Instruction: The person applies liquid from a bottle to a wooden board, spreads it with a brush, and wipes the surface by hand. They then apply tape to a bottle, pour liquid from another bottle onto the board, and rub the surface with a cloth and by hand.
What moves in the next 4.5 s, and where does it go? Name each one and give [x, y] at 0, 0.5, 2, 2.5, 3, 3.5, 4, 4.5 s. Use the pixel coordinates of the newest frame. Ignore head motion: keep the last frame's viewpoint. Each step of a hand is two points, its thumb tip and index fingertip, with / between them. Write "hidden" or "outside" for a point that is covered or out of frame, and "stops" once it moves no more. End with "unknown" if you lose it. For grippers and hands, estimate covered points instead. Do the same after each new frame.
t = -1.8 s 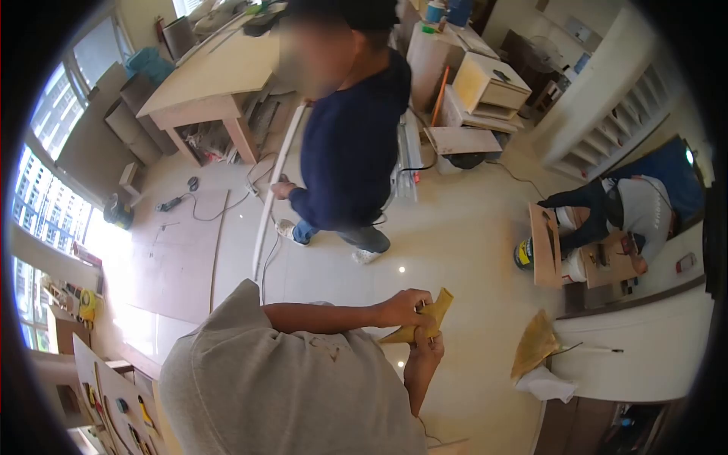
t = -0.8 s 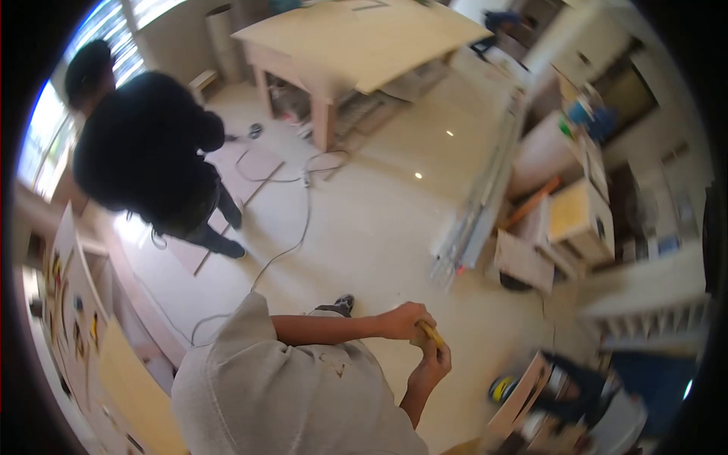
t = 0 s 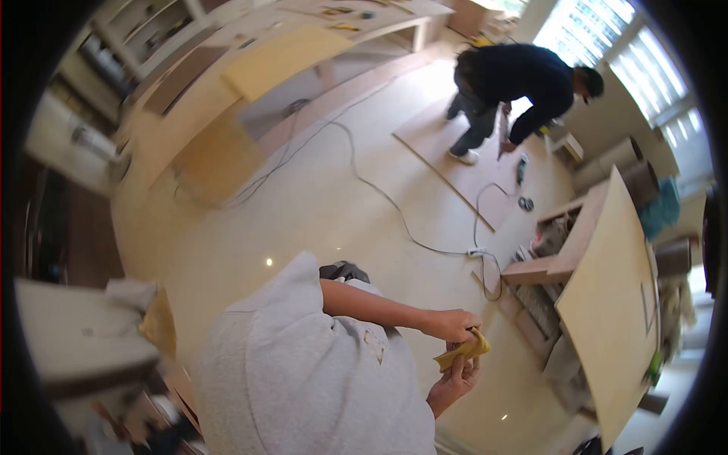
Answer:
folded yellow cloth: [466, 349] [516, 361] hidden hidden outside outside outside outside
left hand: [474, 340]/[471, 337] [508, 367]/[509, 360] unknown
right hand: [464, 357]/[472, 350] [507, 366]/[501, 367] [499, 453]/[496, 453] outside outside outside outside outside

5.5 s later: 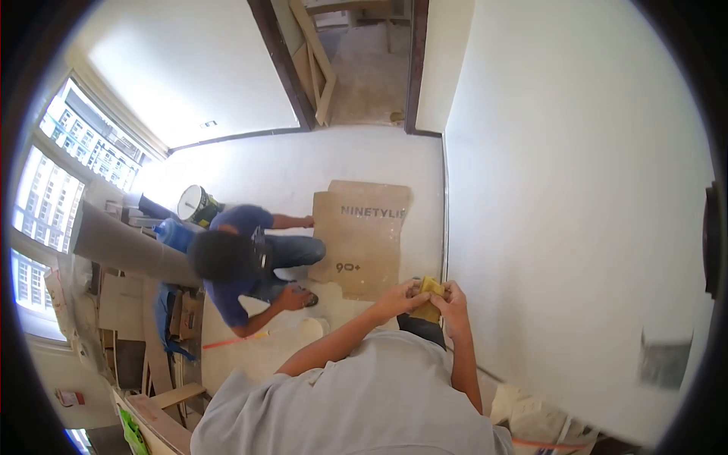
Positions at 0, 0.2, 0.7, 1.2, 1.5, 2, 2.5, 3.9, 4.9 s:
folded yellow cloth: [429, 299] [456, 246] [425, 104] [397, 61] [379, 35] [381, 25] outside outside [299, 3]
left hand: [429, 294]/[428, 288] [453, 233]/[451, 234] [427, 109]/[425, 108] [371, 60]/[372, 57] [335, 69]/[333, 69] [326, 71]/[324, 74] outside outside outside
right hand: [433, 294]/[437, 291] [456, 241]/[460, 239] [446, 125]/[441, 136] [397, 57]/[393, 61] [379, 35]/[377, 37] [377, 23]/[379, 26] outside outside [297, 3]/[300, 1]

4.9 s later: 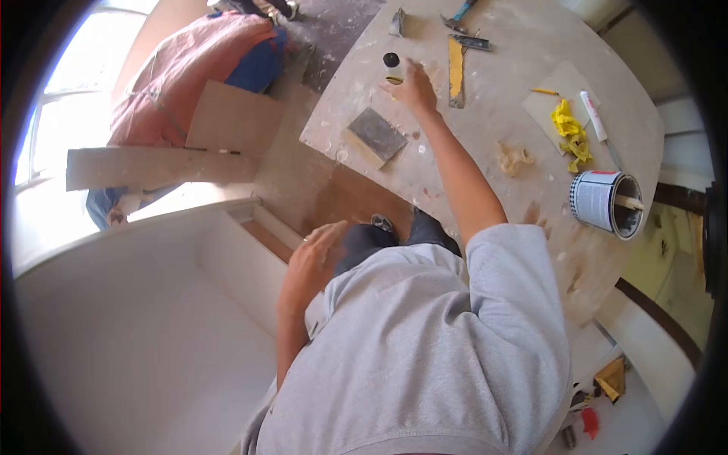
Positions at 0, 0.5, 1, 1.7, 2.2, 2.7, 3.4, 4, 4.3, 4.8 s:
folded yellow cloth: [394, 81] [414, 187] [404, 328] [493, 373] [491, 370] [506, 368] [485, 303] [374, 232] [366, 190] [265, 209]
clear bottle with black cap: [394, 69] [438, 157] [441, 250] [452, 269] [450, 294] [478, 334] [480, 277] [424, 216] [379, 196] [271, 164]
left hand: [343, 253]/[345, 223] [328, 238]/[332, 187] [385, 308]/[410, 266] [438, 351]/[460, 339] [453, 379]/[442, 366] [437, 379]/[460, 340] [413, 336]/[431, 297] [351, 275]/[359, 230] [314, 257]/[315, 208] [226, 196]/[215, 179]
right hand: [381, 81]/[406, 57] [387, 177]/[392, 159] [388, 316]/[411, 288] [491, 381]/[488, 365] [488, 376]/[484, 360] [498, 374]/[513, 361] [485, 323]/[495, 298] [386, 236]/[375, 218] [369, 181]/[366, 181] [262, 216]/[258, 203]

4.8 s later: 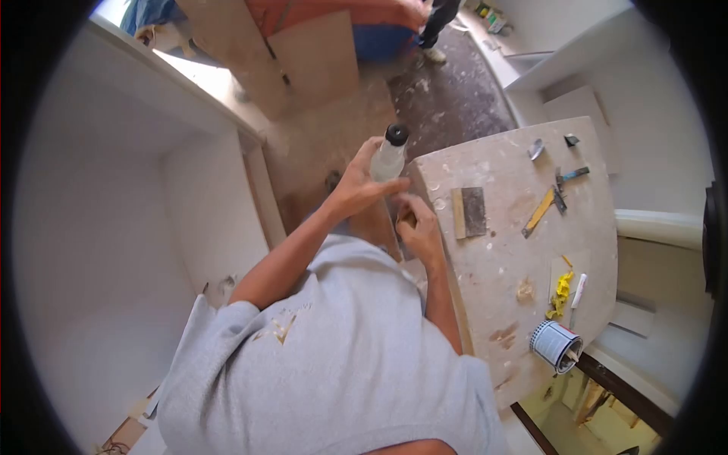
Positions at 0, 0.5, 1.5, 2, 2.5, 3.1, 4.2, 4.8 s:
folded yellow cloth: [407, 218] hidden hidden outside outside hidden hidden hidden
clear bottle with black cap: [388, 157] [319, 29] outside outside hidden hidden hidden hidden
left hand: [405, 182]/[395, 147] [336, 65]/[339, 38] [369, 1]/outside outside outside outside unknown
right hand: [399, 221]/[400, 203] [338, 102]/[353, 88] outside outside unknown

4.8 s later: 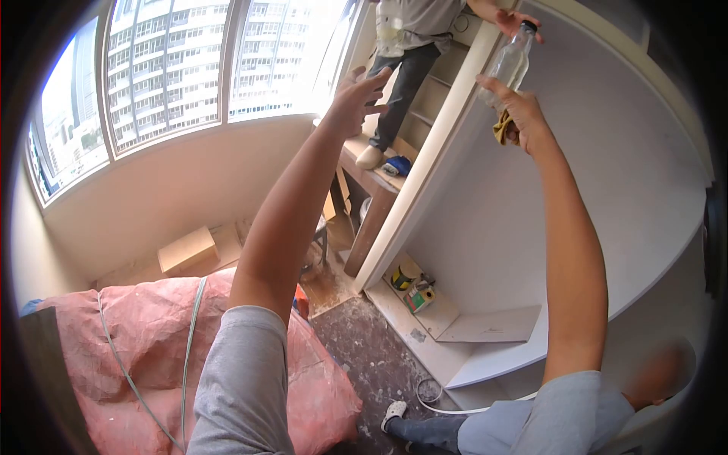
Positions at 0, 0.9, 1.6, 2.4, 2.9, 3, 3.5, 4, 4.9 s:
folded yellow cloth: [504, 127] [512, 126] [471, 191] hidden hidden hidden hidden hidden hidden
clear bottle with black cap: [508, 65] [518, 69] [467, 25] hidden hidden hidden hidden hidden hidden
cloudy bottle with black cap and worn label: hidden [391, 47] [371, 181] outside hidden hidden hidden hidden hidden
left hand: [392, 72]/[363, 72] [399, 66]/[390, 65] [366, 273]/[353, 218] outside unknown
right hand: [481, 77]/[498, 100] [490, 79]/[501, 100] [499, 128]/[445, 131] unknown

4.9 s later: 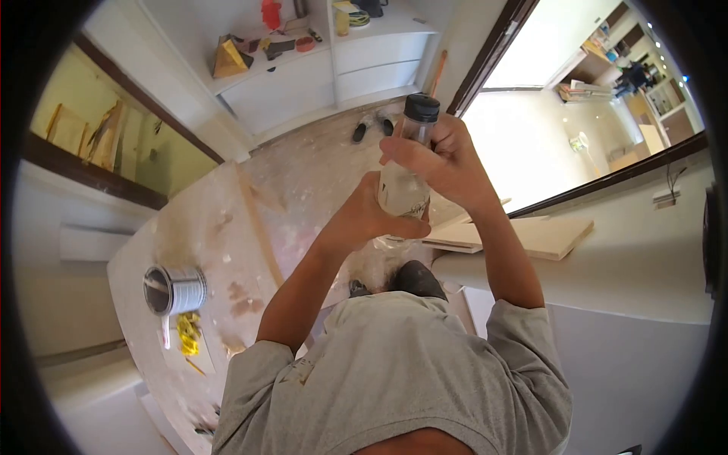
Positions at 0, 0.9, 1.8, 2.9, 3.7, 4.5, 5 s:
folded yellow cloth: hidden hidden hidden [575, 151] [594, 143] [625, 109] [636, 96]
cloudy bottle with black cap and worn label: [407, 165] [437, 28] [466, 39] [577, 68] [599, 69] [611, 69] [624, 79]
left hand: [424, 235]/[425, 203] [444, 54]/[441, 44] [459, 57]/[463, 49] [579, 74]/[579, 73] [602, 73]/[601, 72] [612, 72]/[612, 72] [625, 82]/[624, 81]
right hand: [389, 147]/[397, 154] [437, 9]/[441, 10] [462, 28]/[470, 40] [576, 149]/[575, 153] [594, 139]/[594, 143] [594, 118]/[593, 120] [636, 95]/[637, 98]

